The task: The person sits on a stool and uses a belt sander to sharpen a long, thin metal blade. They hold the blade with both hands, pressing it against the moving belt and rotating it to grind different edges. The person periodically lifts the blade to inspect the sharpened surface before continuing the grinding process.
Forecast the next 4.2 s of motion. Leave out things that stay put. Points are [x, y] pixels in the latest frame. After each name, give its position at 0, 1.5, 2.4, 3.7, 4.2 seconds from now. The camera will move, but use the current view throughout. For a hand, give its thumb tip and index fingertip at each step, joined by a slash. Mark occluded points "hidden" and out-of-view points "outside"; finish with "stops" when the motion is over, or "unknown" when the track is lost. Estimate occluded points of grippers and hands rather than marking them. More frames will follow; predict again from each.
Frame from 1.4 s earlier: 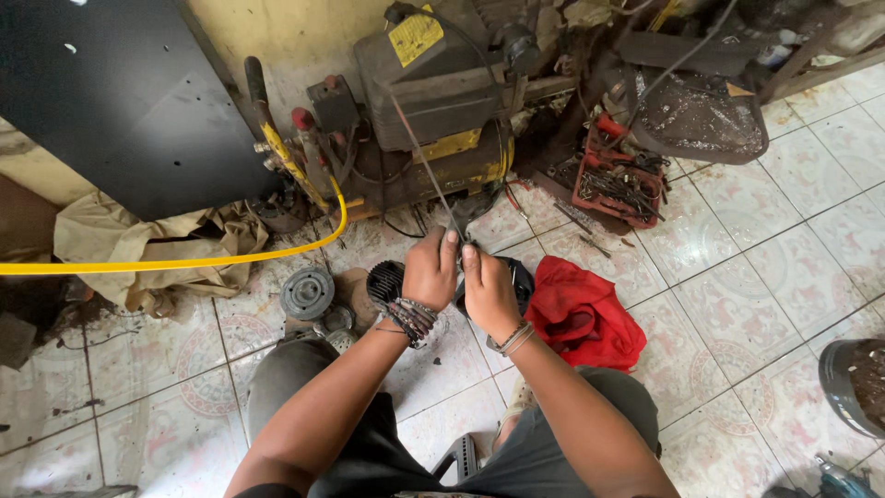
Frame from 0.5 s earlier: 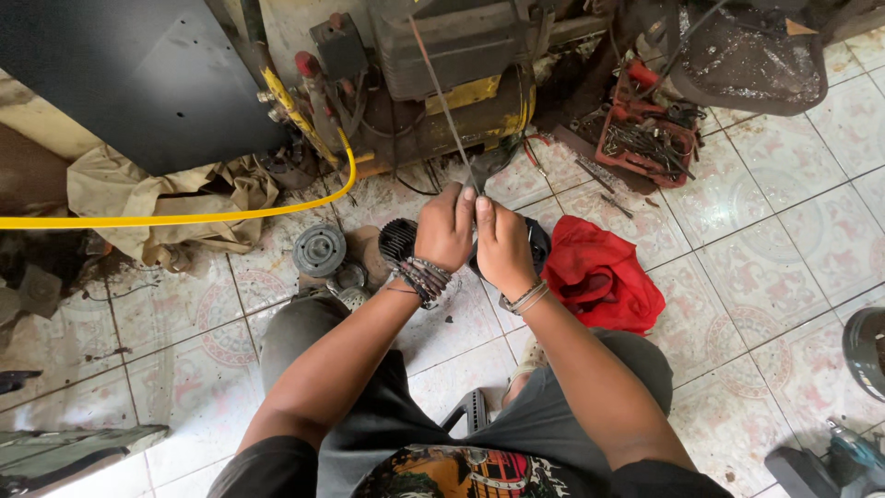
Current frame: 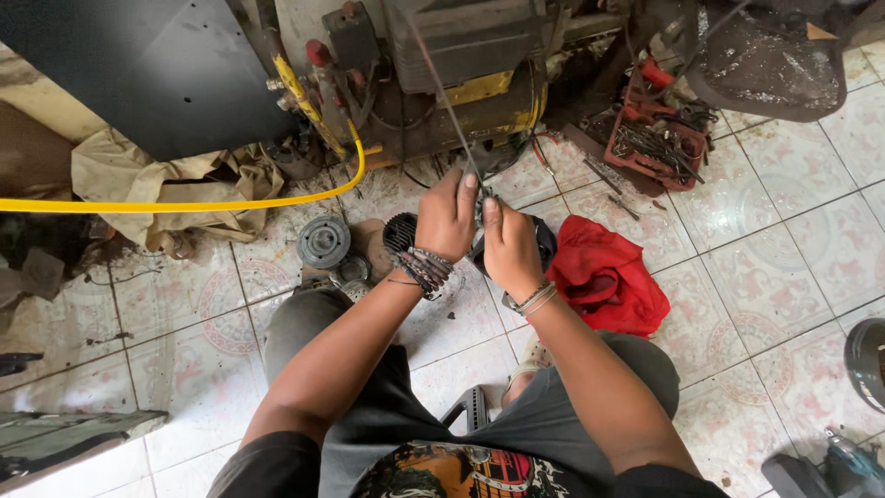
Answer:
left hand: [467, 172]/[474, 190] [460, 172]/[470, 186] [485, 191]/[481, 203] [464, 175]/[469, 187] [478, 186]/[476, 198]

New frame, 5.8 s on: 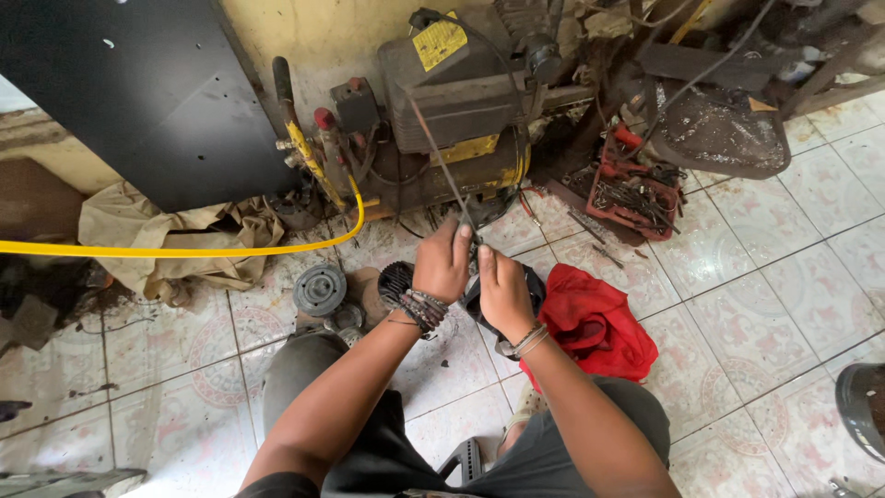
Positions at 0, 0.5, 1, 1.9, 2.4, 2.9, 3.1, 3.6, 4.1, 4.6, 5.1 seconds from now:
long thin hacksaw blade: [440, 160] [442, 159] [451, 152] [443, 161] [448, 158] [451, 151] [444, 158] [452, 154] [465, 184] [471, 187] [462, 186]
curved gray metal clutch shoe: [473, 220] [472, 216] [480, 220] [469, 214] [475, 217] [483, 221] [472, 216] [482, 218] [494, 260] [507, 278] [499, 269]
left hand: [462, 224]/[467, 236] [460, 220]/[466, 236] [471, 229]/[470, 244] [459, 221]/[463, 235] [468, 227]/[467, 241] [478, 236]/[471, 244] [462, 223]/[464, 235] [474, 229]/[470, 238] [487, 278]/[482, 285] [500, 300]/[493, 301] [490, 288]/[490, 289]
right hand: [489, 245]/[480, 274] [488, 243]/[481, 273] [491, 241]/[483, 270] [489, 246]/[482, 276] [489, 243]/[481, 274] [494, 239]/[482, 266] [487, 247]/[480, 276] [497, 246]/[489, 279] [507, 291]/[491, 318] [518, 305]/[502, 334] [513, 302]/[499, 330]

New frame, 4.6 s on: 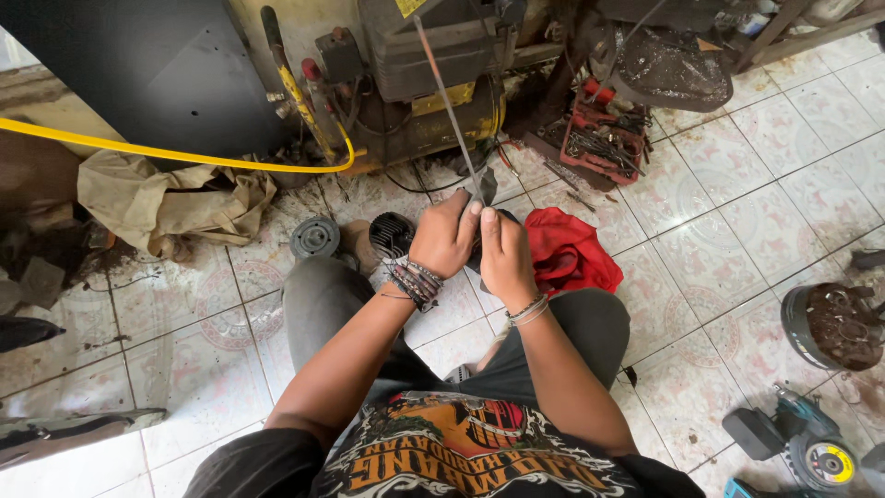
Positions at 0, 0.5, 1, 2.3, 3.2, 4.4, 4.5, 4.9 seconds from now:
long thin hacksaw blade: [449, 108] [442, 107] [440, 116] [445, 114] [557, 106] [495, 98] [490, 98] [488, 100]
curved gray metal clutch shoe: [484, 188] [477, 182] [471, 180] [475, 175] [463, 179] [474, 201] [478, 191] [491, 182]
left hand: [478, 205]/[473, 212] [470, 196]/[470, 203] [462, 190]/[465, 201] [467, 188]/[467, 199] [428, 161]/[452, 166] [469, 170]/[503, 195] [460, 174]/[481, 195] [478, 187]/[487, 205]
right hand: [494, 208]/[482, 238] [489, 205]/[479, 235] [487, 209]/[478, 236] [492, 210]/[484, 240] [556, 183]/[527, 224] [509, 208]/[506, 178] [511, 210]/[502, 191] [531, 208]/[497, 229]

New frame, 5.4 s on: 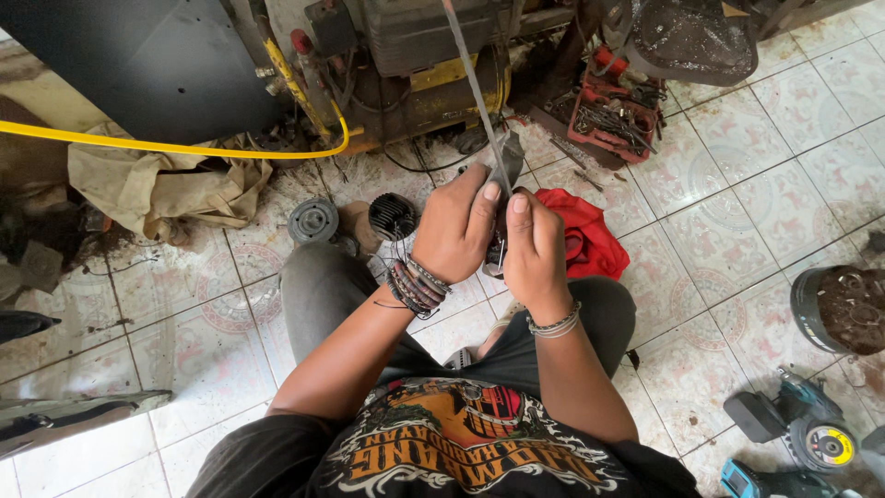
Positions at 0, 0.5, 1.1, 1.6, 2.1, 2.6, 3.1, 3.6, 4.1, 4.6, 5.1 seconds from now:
long thin hacksaw blade: [474, 86] [468, 80] [477, 75] [478, 76] [485, 78] [473, 73] [480, 72] [479, 76] [466, 65] [473, 53] [469, 65]
curved gray metal clutch shoe: [505, 166] [498, 161] [504, 162] [508, 164] [510, 165] [501, 156] [513, 163] [504, 158] [495, 151] [504, 154] [504, 165]
left hand: [491, 186]/[493, 199] [484, 181]/[485, 190] [492, 183]/[491, 193] [497, 189]/[496, 195] [498, 190]/[496, 196] [486, 179]/[489, 188] [502, 187]/[500, 193] [493, 181]/[493, 186] [481, 169]/[485, 182] [492, 174]/[488, 185] [494, 183]/[494, 193]

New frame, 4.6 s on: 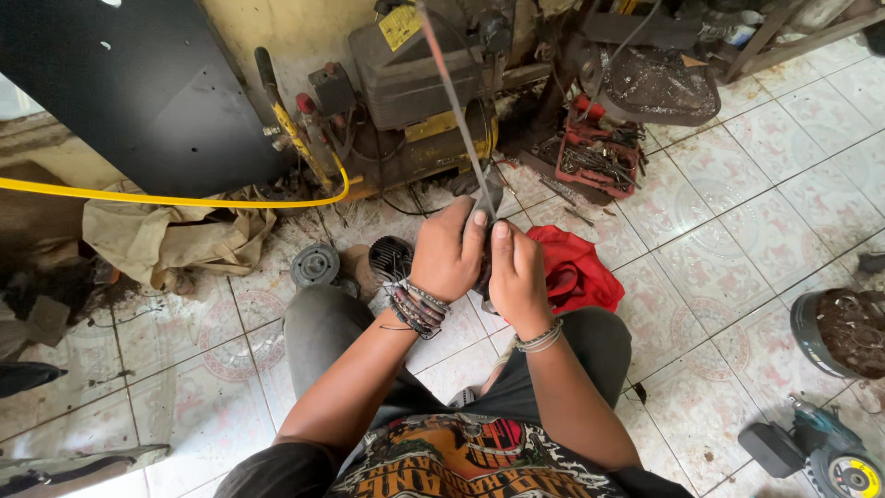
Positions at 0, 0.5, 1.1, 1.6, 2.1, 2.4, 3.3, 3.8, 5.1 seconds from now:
long thin hacksaw blade: [456, 111] [454, 121] [455, 121] [453, 127] [465, 106] [451, 112] [441, 120] stops
curved gray metal clutch shoe: [489, 196] [491, 206] [488, 200] [484, 196] [492, 193] [477, 182] stops
left hand: [480, 214]/[477, 225] [482, 222]/[483, 232] [478, 218]/[476, 227] [475, 213]/[473, 224] [484, 210]/[482, 220] [469, 189]/[467, 194] [464, 192]/[463, 199] [470, 193]/[468, 196] [461, 191]/[466, 198]
right hand: [509, 222]/[494, 256] [506, 225]/[491, 257] [503, 228]/[489, 261] [506, 228]/[493, 264] [503, 214]/[490, 242] [485, 196]/[476, 221] [475, 197]/[465, 216] [481, 198]/[473, 221] [486, 199]/[472, 227]

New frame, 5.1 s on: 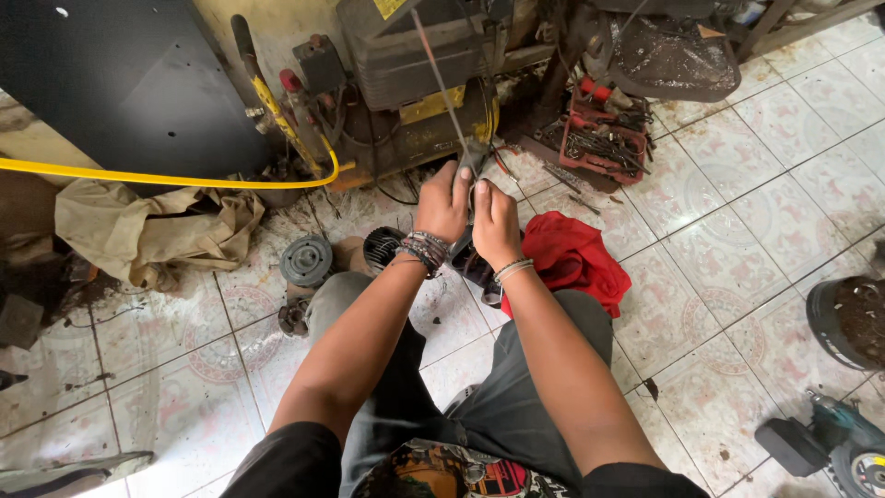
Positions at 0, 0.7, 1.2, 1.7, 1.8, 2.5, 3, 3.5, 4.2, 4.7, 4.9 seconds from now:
long thin hacksaw blade: [442, 86] [446, 89] [439, 85] [441, 92] [451, 84] [446, 92] [454, 94] [509, 93] [496, 99] [454, 107] [455, 106]
curved gray metal clutch shoe: [473, 159] [477, 164] [473, 161] [470, 156] [481, 163] [470, 159] [476, 164] [450, 162] [461, 173] [473, 169] [473, 169]
left hand: [462, 168]/[467, 177] [472, 176]/[473, 183] [466, 170]/[467, 171] [461, 166]/[461, 162] [476, 177]/[473, 181] [463, 165]/[468, 173] [473, 173]/[473, 179] [428, 153]/[443, 157] [448, 173]/[450, 156] [456, 167]/[469, 164] [457, 166]/[468, 162]
right hand: [491, 176]/[475, 208] [489, 177]/[476, 205] [488, 179]/[476, 208] [486, 181]/[476, 209] [492, 178]/[479, 205] [488, 180]/[478, 210] [490, 180]/[479, 207] [512, 171]/[492, 204] [508, 175]/[485, 206] [494, 176]/[480, 215] [493, 177]/[481, 213]

